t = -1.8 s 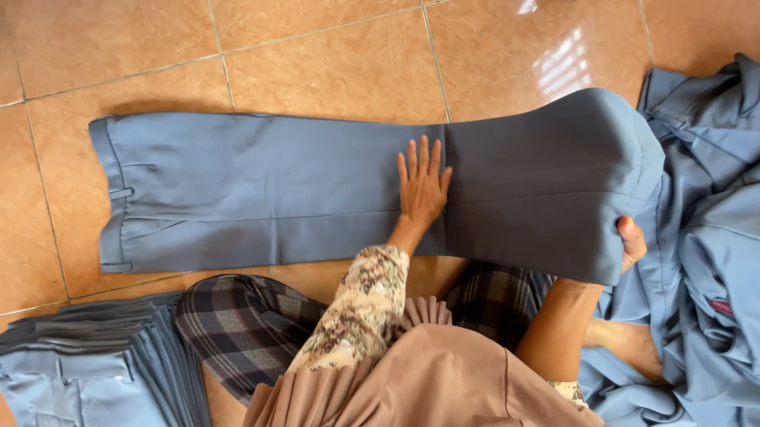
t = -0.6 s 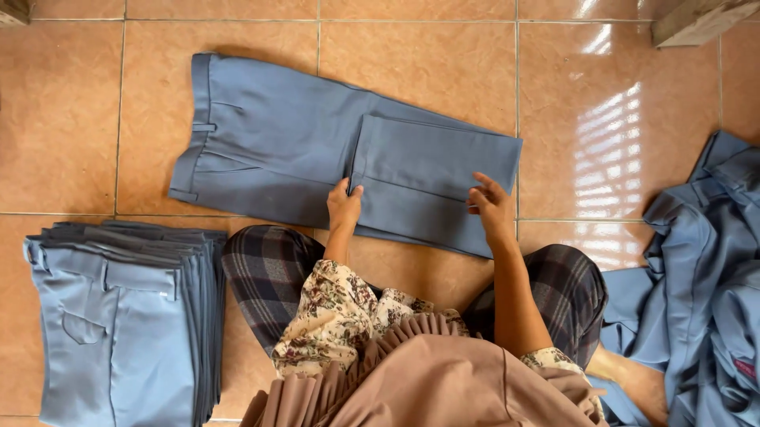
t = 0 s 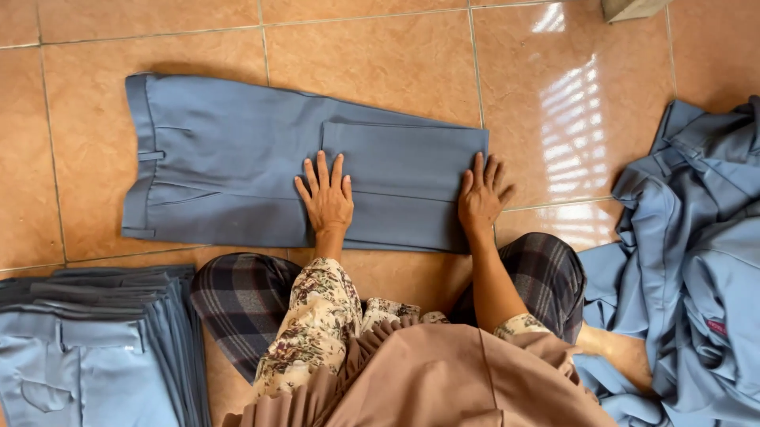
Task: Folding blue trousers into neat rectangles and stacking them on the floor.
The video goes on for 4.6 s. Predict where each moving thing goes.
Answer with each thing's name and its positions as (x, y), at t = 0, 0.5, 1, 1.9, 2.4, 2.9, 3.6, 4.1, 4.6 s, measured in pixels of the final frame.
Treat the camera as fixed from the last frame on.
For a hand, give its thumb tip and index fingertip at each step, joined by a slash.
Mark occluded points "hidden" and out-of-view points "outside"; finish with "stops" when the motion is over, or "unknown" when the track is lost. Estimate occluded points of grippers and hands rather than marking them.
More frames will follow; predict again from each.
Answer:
blue trousers: (311, 164) (310, 165) (304, 175) (415, 180) (393, 176) (395, 172) (405, 176) stops
left hand: (347, 178)/(340, 156) (347, 176)/(334, 153) (348, 179)/(332, 158) (461, 227)/(459, 213) (330, 191)/(326, 193) (330, 206)/(308, 193) (375, 205)/(367, 184) stops
right hand: (463, 174)/(474, 156) (441, 150)/(456, 127) (464, 192)/(488, 169) (526, 177)/(532, 158) (400, 207)/(405, 188) (444, 215)/(448, 193) (420, 186)/(425, 164) (421, 154)/(429, 132) (431, 185)/(448, 164)

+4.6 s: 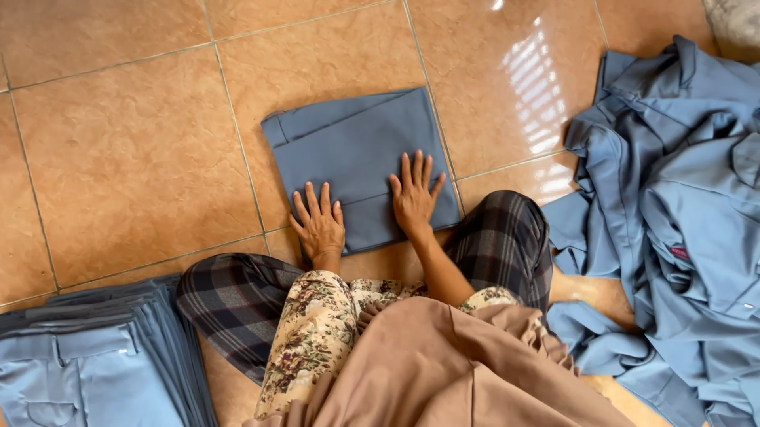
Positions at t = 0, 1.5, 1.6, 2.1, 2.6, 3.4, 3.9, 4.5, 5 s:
blue trousers: (362, 166) (282, 198) (267, 203) (346, 150) (342, 157) (347, 162) (348, 177) (195, 224) (117, 392)
left hand: (337, 203)/(325, 183) (246, 226)/(235, 219) (254, 205)/(225, 203) (367, 220)/(368, 243) (346, 231)/(335, 238) (353, 237)/(338, 242) (344, 245)/(333, 246) (93, 394)/(89, 363) outside
right hand: (391, 175)/(405, 152) (370, 252)/(348, 230) (363, 252)/(354, 242) (386, 208)/(379, 210) (404, 181)/(416, 171) (428, 150)/(440, 152) (430, 163)/(442, 166) (202, 188)/(196, 167) (122, 374)/(119, 338)

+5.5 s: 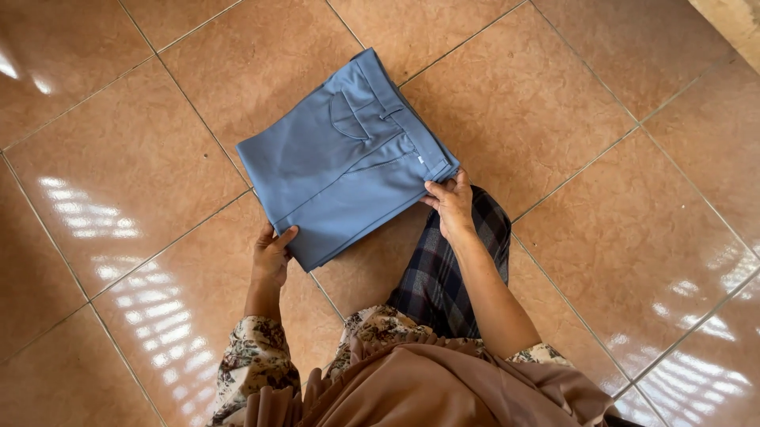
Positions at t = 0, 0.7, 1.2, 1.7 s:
blue trousers: (344, 159) (327, 157) (327, 157) hidden
left hand: (296, 230)/(280, 213) (381, 181)/(368, 152) (585, 250)/(596, 230) outside
right hand: (425, 182)/(447, 161) (435, 192)/(438, 164) (602, 270)/(632, 260) outside

